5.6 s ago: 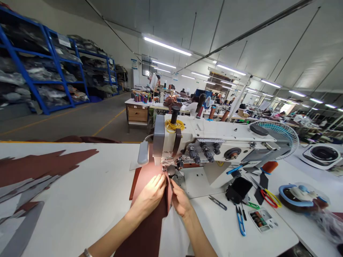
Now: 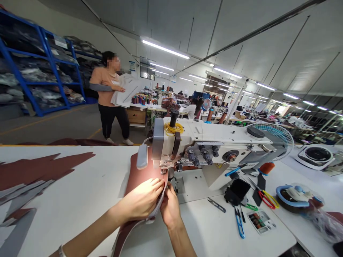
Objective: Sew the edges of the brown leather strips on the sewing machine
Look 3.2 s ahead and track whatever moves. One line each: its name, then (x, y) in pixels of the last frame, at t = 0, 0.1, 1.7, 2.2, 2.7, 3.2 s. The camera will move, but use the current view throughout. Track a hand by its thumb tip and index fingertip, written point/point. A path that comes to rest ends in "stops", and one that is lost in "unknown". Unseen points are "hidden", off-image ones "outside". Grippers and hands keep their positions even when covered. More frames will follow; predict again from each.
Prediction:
left hand: (158, 199)/(164, 191) (157, 200)/(164, 190) (161, 193)/(161, 191) (163, 185)/(164, 184) (160, 188)/(162, 187) (160, 186)/(162, 174)

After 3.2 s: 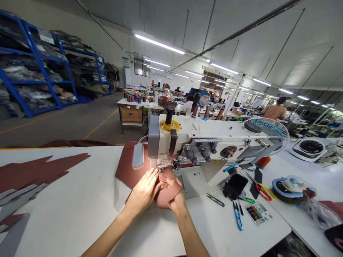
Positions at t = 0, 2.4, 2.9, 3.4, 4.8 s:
brown leather strip with white and grey panels: hidden hidden (88, 247) (109, 237) (152, 217)
left hand: (159, 184)/(160, 173) outside (106, 249)/outside (95, 221)/(101, 212) (157, 183)/(161, 178)

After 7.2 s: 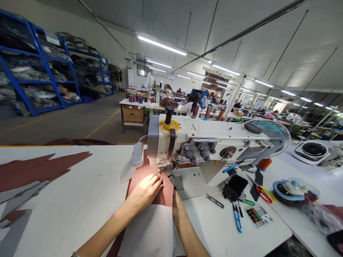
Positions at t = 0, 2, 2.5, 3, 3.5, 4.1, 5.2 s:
brown leather strip with white and grey panels: (153, 214) (142, 207) (146, 203) (146, 192) (146, 189) (146, 182) (147, 177)
left hand: (161, 186)/(164, 181) (169, 200)/(165, 183) (167, 196)/(165, 188) (158, 196)/(165, 194) (160, 197)/(164, 189) (156, 197)/(161, 195) unknown

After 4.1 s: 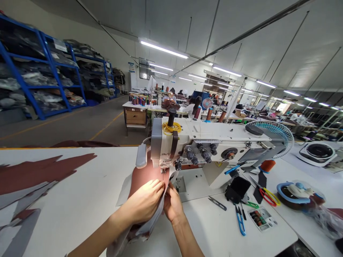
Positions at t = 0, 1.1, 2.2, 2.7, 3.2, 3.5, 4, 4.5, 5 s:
brown leather strip with white and grey panels: (149, 182) (150, 178) (159, 185) (160, 187) (163, 183) (161, 178) (155, 174) (160, 172) (156, 169)
right hand: (164, 186)/(165, 180) (163, 185)/(164, 180) (162, 190)/(160, 182) (163, 187)/(163, 180) (158, 197)/(163, 182) (171, 183)/(167, 179) (175, 186)/(174, 183) (175, 181)/(174, 181) (173, 175)/(173, 179)

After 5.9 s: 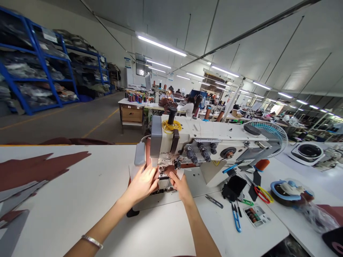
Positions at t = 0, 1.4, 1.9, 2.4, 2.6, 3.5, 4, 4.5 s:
brown leather strip with white and grey panels: (151, 163) (141, 166) (141, 166) (141, 166) (141, 166) hidden hidden hidden
brown leather strip with white and grey panels: hidden outside outside (118, 232) (119, 233) (145, 215) (154, 216) (156, 213)
left hand: (157, 178)/(160, 171) (38, 181)/(28, 176) (42, 249)/(52, 227) (107, 238)/(108, 239) (114, 205)/(118, 203) (158, 177)/(155, 182) (158, 181)/(159, 181) (161, 179)/(163, 175)
right hand: (170, 172)/(171, 177) (183, 180)/(182, 178) (133, 210)/(129, 214) (129, 213)/(130, 205) (135, 206)/(128, 197) (157, 191)/(157, 179) (158, 187)/(155, 181) (163, 185)/(161, 181)

